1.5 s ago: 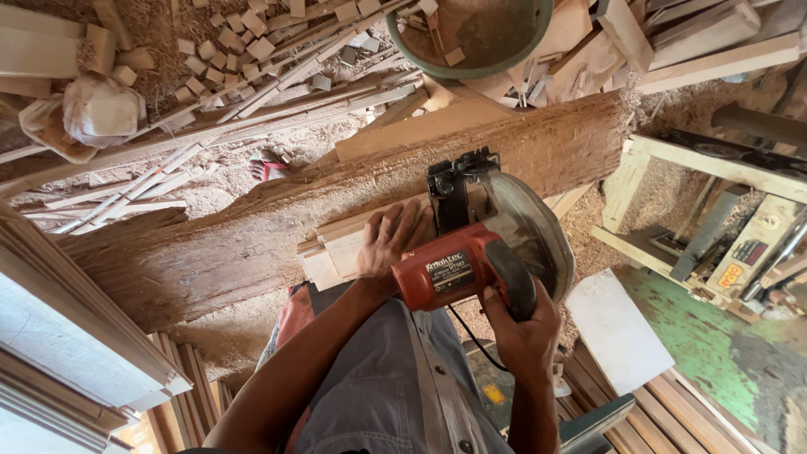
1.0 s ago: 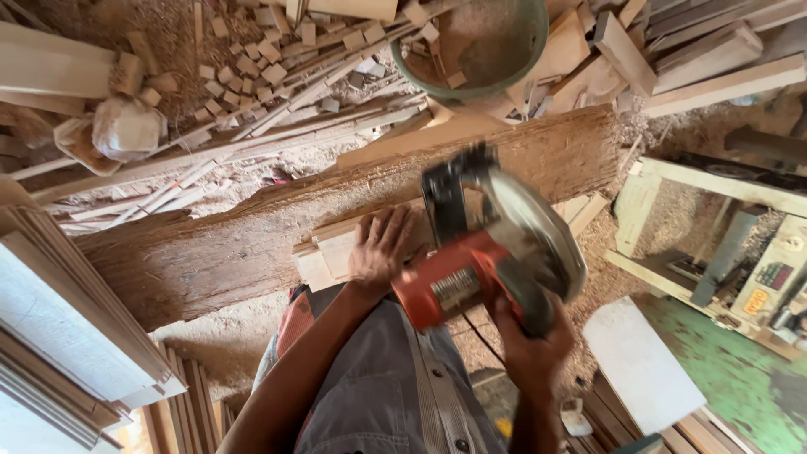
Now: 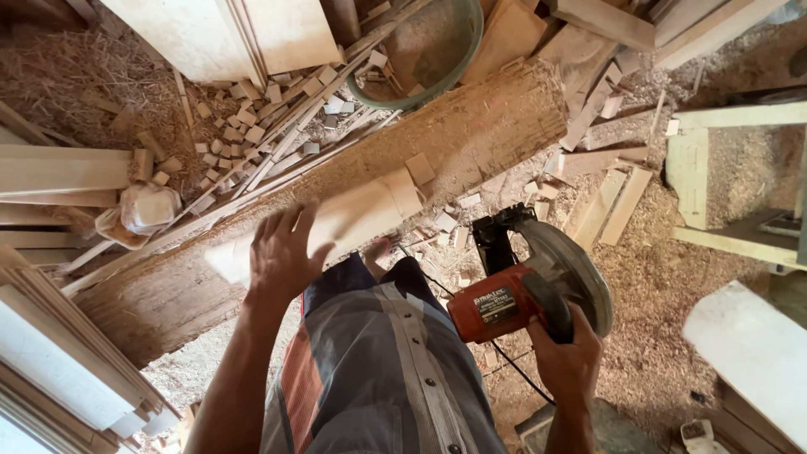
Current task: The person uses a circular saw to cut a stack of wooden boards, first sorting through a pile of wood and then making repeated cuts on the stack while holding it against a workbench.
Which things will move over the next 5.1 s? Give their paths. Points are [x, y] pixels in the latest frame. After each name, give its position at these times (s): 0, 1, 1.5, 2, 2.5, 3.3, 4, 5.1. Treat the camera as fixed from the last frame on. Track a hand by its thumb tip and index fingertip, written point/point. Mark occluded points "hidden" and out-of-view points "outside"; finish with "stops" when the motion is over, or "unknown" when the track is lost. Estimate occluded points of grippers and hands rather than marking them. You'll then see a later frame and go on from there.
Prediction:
red circular saw: [530, 284] [394, 245] [385, 239] [382, 226] [374, 215] [458, 249] [524, 206] [539, 176]
short pale board with tenon ends: [322, 227] [303, 233] [314, 233] [318, 236] [321, 237] [319, 230] [349, 229] [327, 256]
left hand: [331, 253]/[314, 210] [354, 234]/[334, 203] [354, 233]/[338, 203] [359, 234]/[345, 204] [360, 245]/[346, 203] [350, 235]/[332, 204] [383, 239]/[335, 198] [355, 288]/[344, 245]
right hand: [535, 318]/[549, 301] [403, 286]/[412, 277] [396, 281]/[405, 269] [392, 270]/[401, 256] [383, 256]/[393, 243] [473, 277]/[485, 258] [520, 259]/[499, 216] [504, 231]/[473, 209]

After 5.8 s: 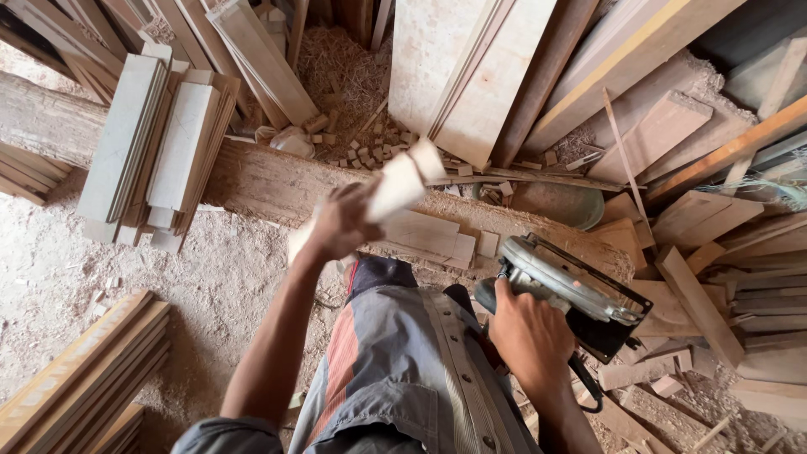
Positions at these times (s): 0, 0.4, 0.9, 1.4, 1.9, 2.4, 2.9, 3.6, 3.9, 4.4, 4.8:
red circular saw: [567, 296] [566, 309] [555, 319] [553, 323] [561, 325] [559, 339] [516, 353] [417, 264] [413, 244] [415, 231] [416, 225]
short pale board with tenon ends: [376, 199] [391, 228] [390, 238] [398, 237] [407, 227] [383, 249] stops
short pale board with tenon ends: [410, 236] [410, 236] [396, 252] [394, 221] [405, 210] [406, 239] [397, 244] [372, 229] [370, 222] stops
left hand: [379, 234]/[378, 181] [398, 273]/[422, 215] [391, 267]/[412, 219] [397, 239]/[414, 215] [406, 244]/[423, 191] [401, 268]/[428, 218] [392, 265]/[420, 218] [390, 231]/[395, 212] [390, 228]/[398, 205] stops
right hand: [512, 307]/[508, 290] [502, 328]/[507, 300] [501, 331]/[514, 303] [510, 332]/[531, 304] [524, 331]/[540, 318] [538, 351]/[556, 329] [493, 377]/[520, 363] [402, 288]/[416, 289] [396, 268]/[408, 268] [398, 255]/[410, 253] [399, 248]/[413, 245]

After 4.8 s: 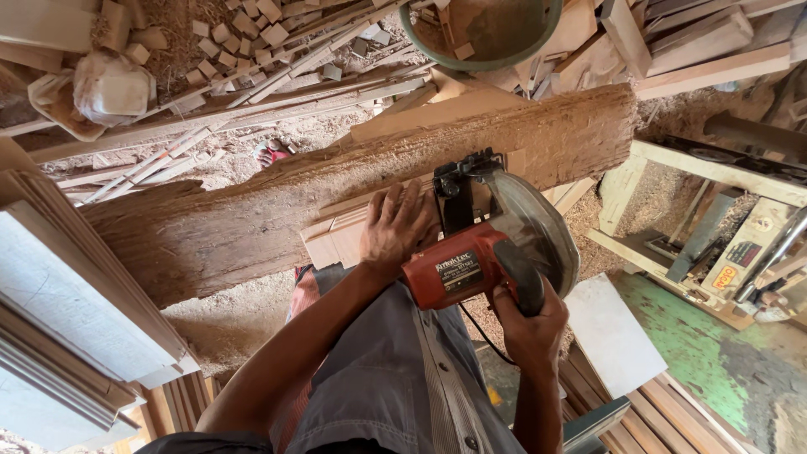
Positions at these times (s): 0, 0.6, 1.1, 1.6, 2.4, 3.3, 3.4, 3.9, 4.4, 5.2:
red circular saw: [492, 240] [489, 222] [490, 207] [521, 269] [552, 313] [502, 265] [500, 260] [498, 251] [496, 244] [495, 233]
short pale board with tenon ends: [395, 219] [395, 218] [395, 218] [401, 216] [422, 233] [399, 230] stops
left hand: [435, 224]/[430, 192] [425, 230]/[429, 192] [422, 228]/[429, 192] [427, 241]/[420, 192] [423, 266]/[418, 205] [442, 239]/[438, 198] [443, 237]/[438, 197] [443, 235]/[437, 195] [442, 236]/[437, 197] [434, 234]/[439, 198]
right hand: [500, 287]/[506, 269] [501, 274]/[508, 261] [498, 257]/[510, 243] [536, 316]/[551, 300] [556, 358]/[567, 341] [508, 311]/[515, 293] [507, 309]/[514, 292] [508, 301]/[515, 287] [505, 295]/[513, 281] [503, 287]/[512, 274]

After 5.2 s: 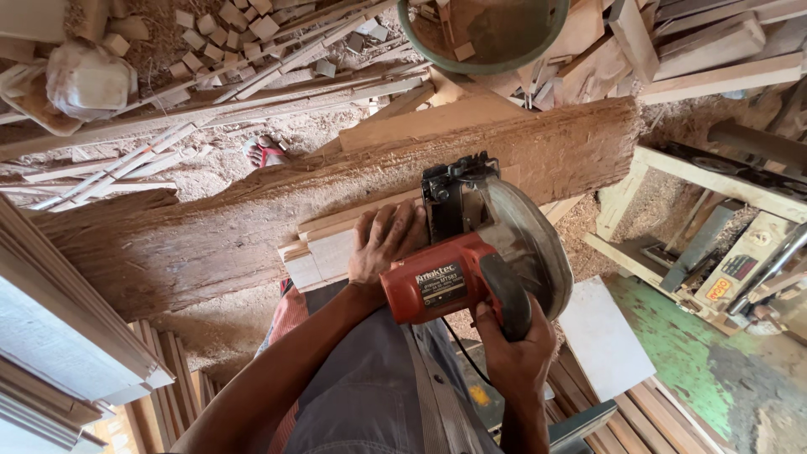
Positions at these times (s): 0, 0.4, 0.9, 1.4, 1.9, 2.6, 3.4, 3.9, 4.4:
red circular saw: [477, 248] [477, 226] [554, 322] [571, 329] [577, 329] [580, 341] [486, 278] [477, 266] [477, 260]
short pale board with tenon ends: [376, 237] [375, 240] [395, 243] [416, 252] [396, 250] [414, 247] [381, 235] [378, 226] [379, 226]
left hand: [415, 244]/[421, 208] [414, 247]/[415, 210] [417, 264]/[423, 210] [411, 283]/[410, 236] [391, 252]/[414, 213] [425, 267]/[414, 221] [425, 237]/[415, 205] [420, 230]/[417, 199] [420, 230]/[417, 200]
right hand: [483, 307]/[493, 293] [478, 286]/[490, 270] [554, 362]/[571, 345] [549, 363]/[569, 343] [558, 360]/[575, 336] [566, 370]/[586, 350] [489, 323]/[498, 304] [484, 317]/[492, 300] [485, 313]/[495, 297]

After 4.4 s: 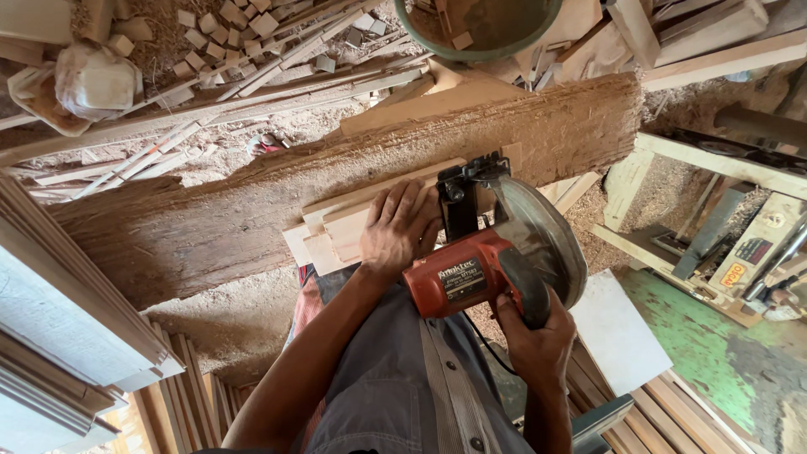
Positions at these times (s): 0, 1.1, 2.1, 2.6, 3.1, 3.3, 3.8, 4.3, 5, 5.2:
red circular saw: [494, 246] [490, 223] [576, 309] [579, 318] [511, 273] [498, 260] [493, 248] [490, 233] [486, 215] [487, 212]
short pale board with tenon ends: [396, 216] [394, 211] [410, 232] [410, 238] [404, 225] [399, 224] [397, 220] [396, 219] stops
left hand: [436, 219]/[433, 189] [436, 219]/[432, 188] [420, 247]/[431, 205] [414, 263]/[413, 207] [433, 223]/[421, 188] [436, 229]/[426, 188] [433, 222]/[427, 182] stops
right hand: [504, 298]/[513, 282] [500, 280]/[508, 267] [585, 350]/[596, 338] [586, 359]/[596, 343] [515, 318]/[524, 301] [505, 307]/[513, 294] [501, 298]/[507, 284] [500, 286]/[506, 275] [498, 274]/[506, 261] [497, 271]/[506, 256]

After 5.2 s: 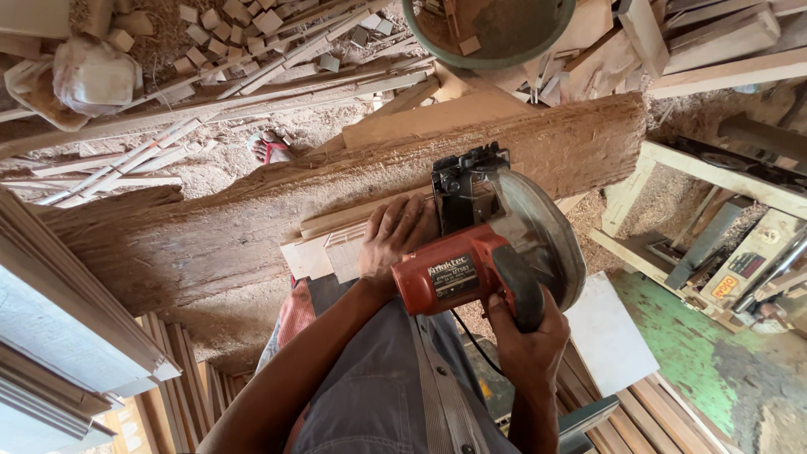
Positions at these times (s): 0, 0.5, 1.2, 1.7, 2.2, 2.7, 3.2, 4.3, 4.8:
red circular saw: [488, 240] [488, 219] [573, 314] [645, 299] [659, 241] [666, 225] [626, 224] [640, 200] [642, 185]
short pale board with tenon ends: [366, 209] [366, 209] [366, 209] [366, 209] [366, 209] [373, 207] [316, 274] [86, 385] hidden
short pale board with tenon ends: [397, 233] [395, 236] [401, 249] [436, 274] [423, 276] [423, 257] [318, 306] [35, 377] [35, 377]
left hand: [429, 245]/[427, 201] [430, 258]/[427, 204] [455, 248]/[438, 202] [468, 249]/[446, 208] [416, 284]/[425, 252] [425, 263]/[430, 231] [353, 292]/[277, 291] [185, 307]/[91, 360] [536, 220]/[523, 200]
right hand: [495, 298]/[505, 283] [495, 277]/[507, 269] [563, 344]/[587, 327] [601, 342]/[621, 313] [611, 296]/[597, 260] [610, 276]/[595, 244] [594, 254]/[585, 210] [645, 230]/[622, 198] [648, 200]/[625, 186]

